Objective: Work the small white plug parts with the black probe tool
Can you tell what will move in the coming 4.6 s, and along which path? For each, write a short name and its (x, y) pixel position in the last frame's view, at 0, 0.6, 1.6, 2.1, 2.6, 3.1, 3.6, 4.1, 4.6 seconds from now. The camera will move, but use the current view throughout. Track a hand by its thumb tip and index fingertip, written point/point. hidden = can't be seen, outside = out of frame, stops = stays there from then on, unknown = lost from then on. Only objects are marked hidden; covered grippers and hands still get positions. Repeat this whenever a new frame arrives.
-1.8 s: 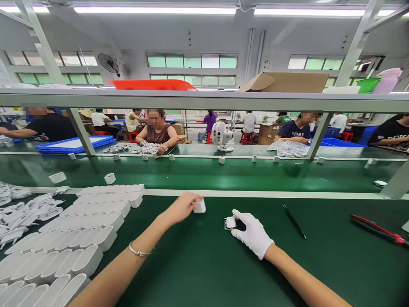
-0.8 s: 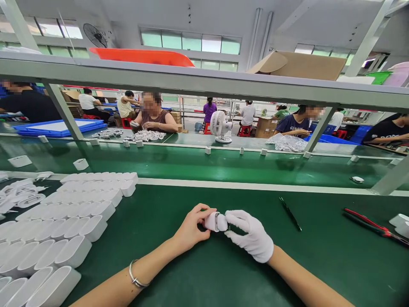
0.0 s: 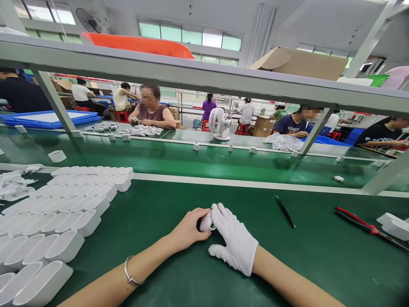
black tweezer probe tool: (285, 211) (258, 196) (221, 218) (218, 219) (218, 218) (215, 219) (215, 221) (226, 222) (226, 226)
left hand: (208, 234)/(216, 215) (208, 227)/(216, 218) (211, 233)/(218, 222) (211, 233)/(218, 220) (212, 233)/(219, 222) (211, 233)/(219, 220) (211, 232)/(221, 225) (212, 233)/(218, 230) (214, 233)/(218, 232)
right hand: (211, 249)/(210, 212) (263, 203)/(261, 203) (238, 223)/(225, 221) (235, 222)/(225, 222) (234, 220)/(226, 219) (232, 221)/(225, 223) (231, 223)/(224, 223) (238, 222)/(232, 224) (234, 223)/(229, 226)

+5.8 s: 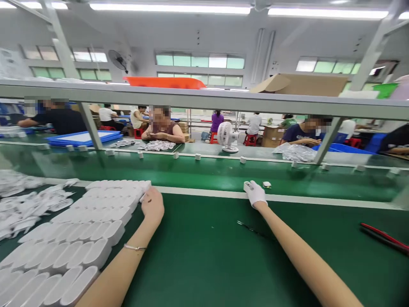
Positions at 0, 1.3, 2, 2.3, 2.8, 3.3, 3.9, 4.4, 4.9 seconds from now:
white plastic plug shell: (247, 186) (213, 182) stops
black tweezer probe tool: (252, 229) (252, 229) (252, 229) (252, 229) (252, 229) (252, 229) (252, 229) (236, 239) (234, 238)
white plastic plug shell: (143, 197) (227, 238) (224, 232) (221, 237) (221, 239) (222, 241) (225, 240) (223, 242) (225, 246)
small plug circuit board insert: (267, 184) (236, 229) (239, 229) (233, 236) (229, 240) (229, 241) (225, 240) (223, 242) (225, 246)
left hand: (156, 196)/(154, 191) (224, 238)/(233, 229) (226, 246)/(228, 222) (220, 248)/(231, 220) (218, 247)/(233, 222) (219, 250)/(233, 223) (221, 254)/(236, 227) (224, 249)/(232, 237) (225, 248)/(229, 251)
right hand: (246, 188)/(248, 182) (234, 233)/(235, 226) (237, 235)/(237, 222) (240, 242)/(232, 225) (234, 245)/(226, 240) (233, 250)/(229, 226) (244, 232)/(241, 226) (243, 242)/(236, 243) (247, 246)/(240, 252)

